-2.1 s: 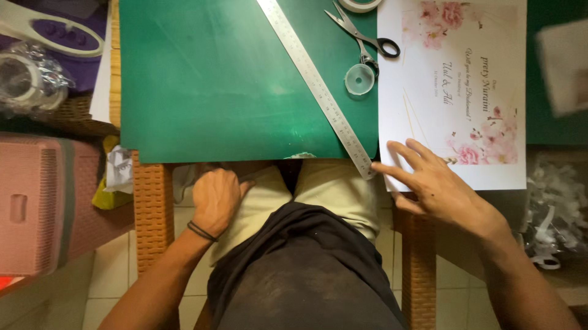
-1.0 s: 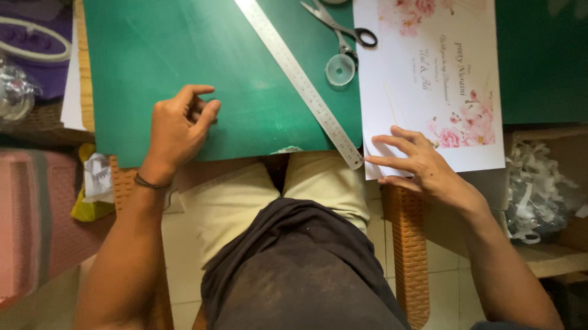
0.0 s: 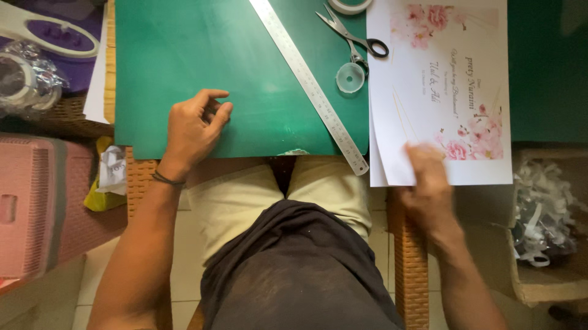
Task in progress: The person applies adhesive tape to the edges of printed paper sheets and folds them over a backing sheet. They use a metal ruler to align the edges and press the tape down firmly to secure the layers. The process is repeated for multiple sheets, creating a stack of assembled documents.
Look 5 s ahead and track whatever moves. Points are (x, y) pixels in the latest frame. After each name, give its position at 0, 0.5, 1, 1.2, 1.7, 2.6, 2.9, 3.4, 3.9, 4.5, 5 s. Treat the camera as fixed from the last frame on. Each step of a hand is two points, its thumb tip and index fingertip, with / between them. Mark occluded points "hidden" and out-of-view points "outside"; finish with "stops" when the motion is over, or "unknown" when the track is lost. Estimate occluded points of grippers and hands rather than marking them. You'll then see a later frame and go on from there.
white paper sheets with floral print on one side: (441, 82) (453, 105) (195, 158) (213, 157) (169, 138) (175, 125) stops
white tape roll: (350, 4) (350, 4) outside outside (297, 55) (309, 175) (318, 183) (321, 182) (319, 184) (319, 179) (323, 170)
left hand: (230, 105)/(225, 96) (274, 172)/(287, 138) (69, 165)/(89, 161) (85, 159)/(99, 158) (35, 150)/(46, 153) (277, 75)/(279, 74) outside/(206, 0) outside outside (226, 15)/outside (312, 162)/(314, 138)
right hand: (403, 176)/(406, 151) (328, 190)/(315, 180) (335, 12)/outside (337, 1)/outside (304, 83)/(309, 83) (314, 188)/(309, 170) (318, 178)/(320, 165) (323, 171)/(319, 160) (319, 172)/(314, 163) (316, 171)/(311, 157) (319, 165)/(323, 141)

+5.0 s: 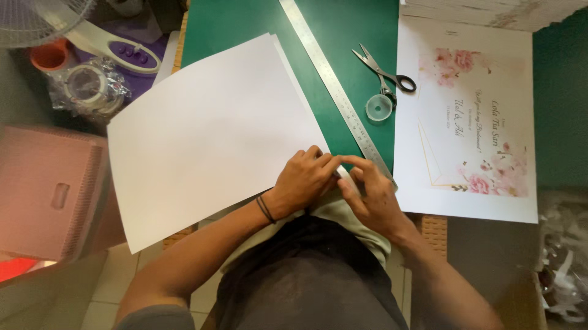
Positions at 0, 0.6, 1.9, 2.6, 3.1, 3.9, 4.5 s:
white tape roll: (348, 183) (339, 166) (340, 161) (338, 158) (316, 169) (347, 184) (346, 186)
black-handled scissors: (383, 75) (383, 75) (374, 87) stops
small clear round plastic lid: (379, 107) (392, 61) (390, 51) stops
left hand: (336, 178)/(339, 157) (328, 153)/(323, 152) (325, 146)/(323, 139) (317, 152)/(327, 135) (308, 128)/(314, 139) (262, 30)/(258, 32) (261, 26)/(250, 24)
right hand: (342, 181)/(347, 161) (392, 71)/(398, 58) (380, 110)/(390, 94) (326, 185)/(321, 165) (330, 193)/(319, 189) (343, 174)/(343, 164) (343, 178)/(338, 168)

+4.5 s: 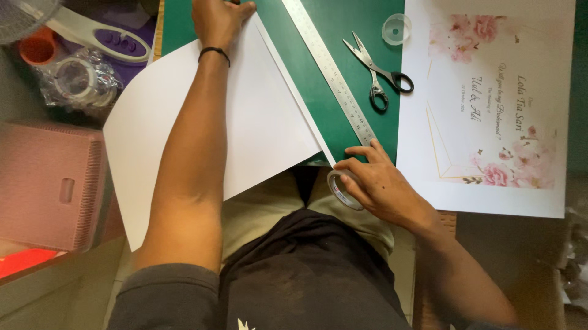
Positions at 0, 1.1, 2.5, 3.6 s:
white tape roll: (346, 189) (352, 176) (336, 141) (392, 22)
black-handled scissors: (377, 72) (377, 72) (396, 103) hidden
left hand: (252, 9)/(239, 8) (331, 184)/(338, 150) (316, 132)/(315, 143) (319, 157)/(305, 121)
right hand: (341, 181)/(337, 170) (340, 177)/(345, 157) (413, 110)/(396, 93) (353, 65)/(345, 36)

